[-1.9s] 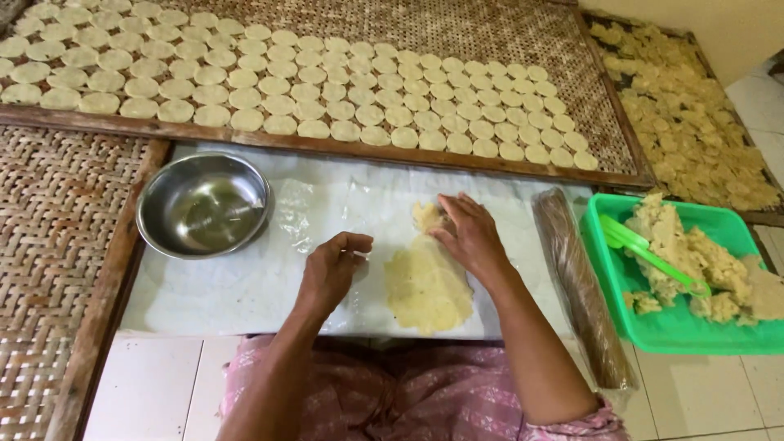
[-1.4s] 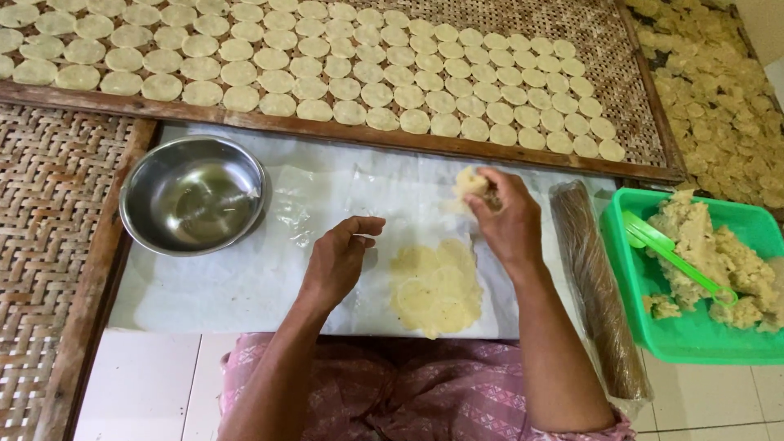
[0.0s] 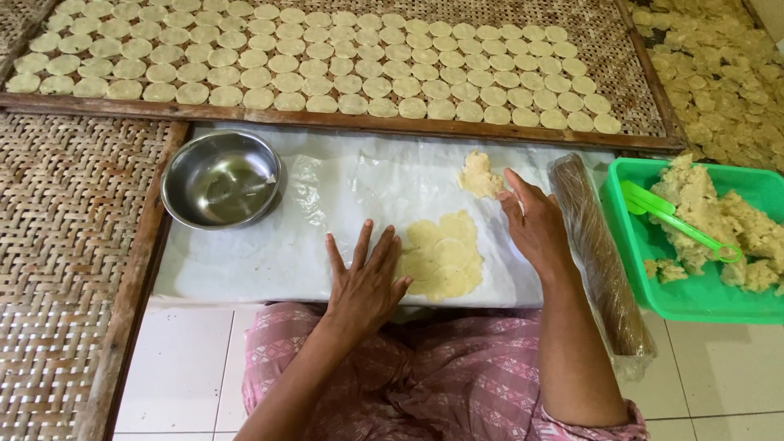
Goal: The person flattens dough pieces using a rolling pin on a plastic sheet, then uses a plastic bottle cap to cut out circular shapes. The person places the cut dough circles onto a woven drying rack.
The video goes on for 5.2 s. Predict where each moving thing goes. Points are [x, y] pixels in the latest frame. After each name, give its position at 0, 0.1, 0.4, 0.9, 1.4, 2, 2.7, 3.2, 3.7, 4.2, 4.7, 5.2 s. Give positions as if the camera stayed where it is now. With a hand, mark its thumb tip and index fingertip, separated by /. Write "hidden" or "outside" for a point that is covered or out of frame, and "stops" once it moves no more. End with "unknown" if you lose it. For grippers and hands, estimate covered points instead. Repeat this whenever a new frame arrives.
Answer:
left hand: [408, 279]/[395, 240] [400, 282]/[392, 248] [396, 259]/[393, 224] [396, 307]/[388, 267] [390, 292]/[399, 282] [403, 291]/[404, 273] [420, 298]/[426, 294] [429, 290]/[421, 281] [405, 201]/[412, 183] [301, 181]/[294, 160] [308, 175]/[301, 154] [313, 173]/[304, 153]
right hand: [500, 196]/[508, 172] [501, 197]/[508, 172] [501, 195]/[506, 173] [496, 197]/[501, 176] [494, 198]/[498, 177] [494, 204]/[500, 179] [491, 205]/[496, 182] [464, 223]/[457, 202] [470, 190]/[466, 183] [477, 176]/[470, 161] [431, 233]/[434, 198] [446, 217]/[454, 188]

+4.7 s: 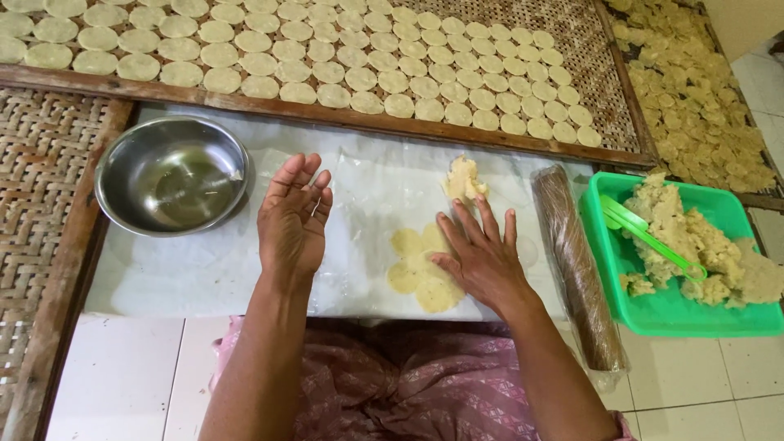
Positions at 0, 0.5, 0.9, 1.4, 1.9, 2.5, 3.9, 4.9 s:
right hand: [437, 257]/[441, 218] [454, 241]/[463, 209] [453, 269]/[462, 236] [449, 262]/[465, 224] [466, 296]/[465, 269] [462, 296]/[459, 271] [443, 260]/[424, 231] [434, 275]/[431, 246]

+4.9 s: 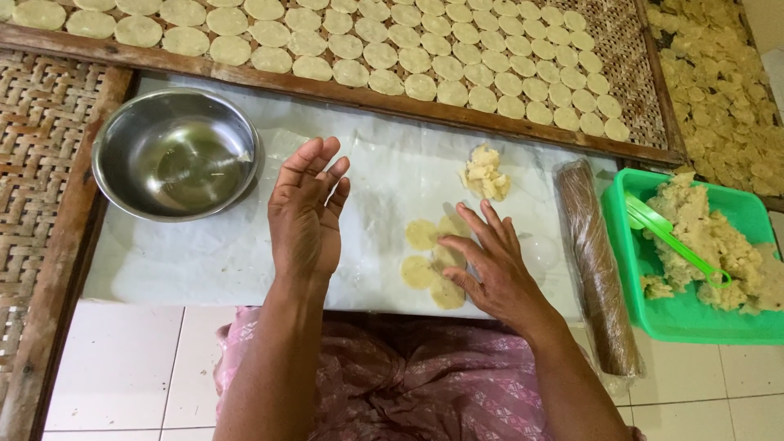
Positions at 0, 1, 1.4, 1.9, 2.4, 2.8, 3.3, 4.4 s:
right hand: [445, 277]/[443, 245] [467, 249]/[448, 242] [464, 265]/[442, 252] [457, 275]/[441, 243] [433, 289]/[446, 235] [445, 281]/[445, 243] [435, 293]/[439, 248] [462, 262]/[449, 244]

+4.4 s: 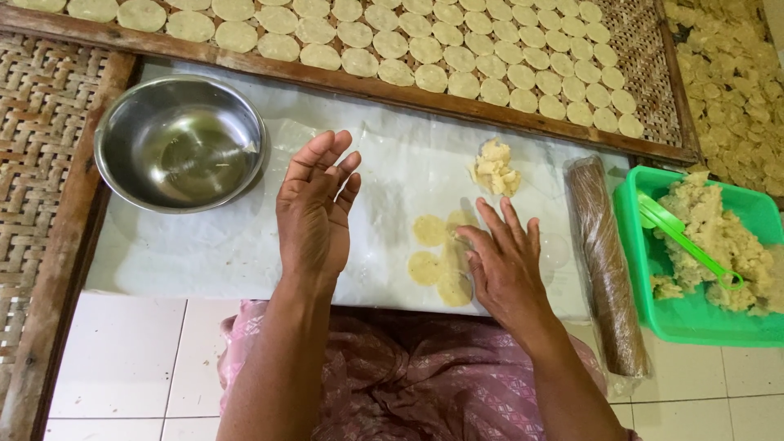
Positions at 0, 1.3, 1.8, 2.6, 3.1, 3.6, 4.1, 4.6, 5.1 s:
right hand: [470, 254]/[458, 235] [462, 247]/[452, 229] [468, 242]/[461, 225] [501, 223]/[503, 215] [480, 253]/[476, 244] [508, 187]/[507, 186] [530, 195]/[516, 180] [488, 275]/[486, 266] [461, 317]/[467, 291]

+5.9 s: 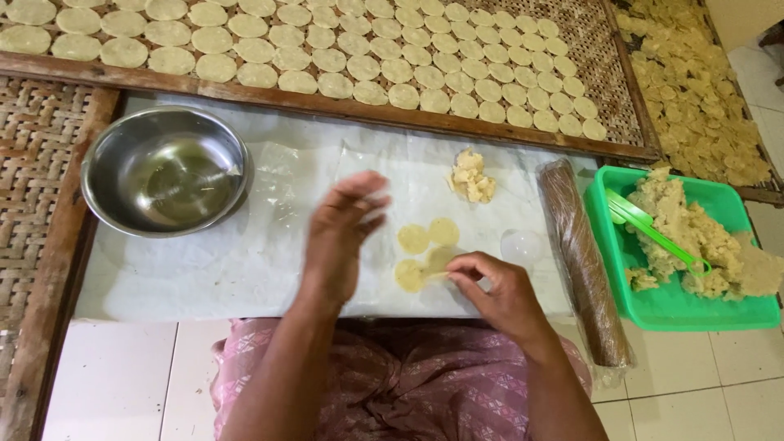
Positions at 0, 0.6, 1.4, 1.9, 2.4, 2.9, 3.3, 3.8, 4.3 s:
cut dough circle: [437, 274] [455, 271] [565, 203] [621, 135] [614, 144] [618, 143] [606, 137] stops
left hand: [367, 202]/[374, 185] [435, 259]/[449, 243] [411, 238]/[420, 220] [378, 244]/[385, 228] [358, 254]/[364, 242] [357, 258]/[364, 244] [361, 243]/[369, 228] [358, 190]/[356, 182] [364, 201]/[366, 185]
right hand: [453, 280]/[450, 272] [467, 265]/[459, 255] [579, 201]/[576, 190] [630, 135]/[629, 128] [622, 146]/[620, 139] [629, 145]/[620, 139] [633, 145]/[630, 137] [515, 199]/[520, 200] [415, 257]/[434, 256]

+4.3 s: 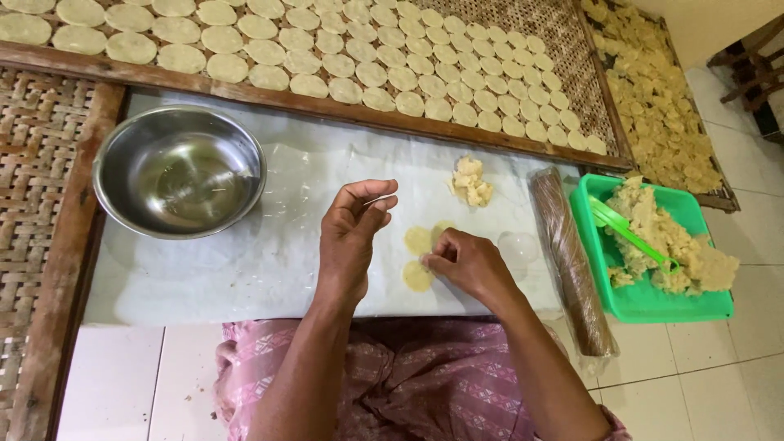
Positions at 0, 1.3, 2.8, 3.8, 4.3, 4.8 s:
cut dough circle: [436, 265] [446, 265] [466, 272] [485, 233] [595, 133] [587, 143]
left hand: [383, 205]/[386, 188] [387, 208]/[392, 192] [409, 229]/[419, 216] [435, 236]/[446, 229] [370, 260]/[378, 244] [353, 266]/[358, 255]
right hand: [424, 262]/[442, 261] [452, 262]/[456, 252] [478, 270]/[470, 259] [495, 232]/[489, 224] [602, 136]/[601, 131] [596, 147]/[595, 140]

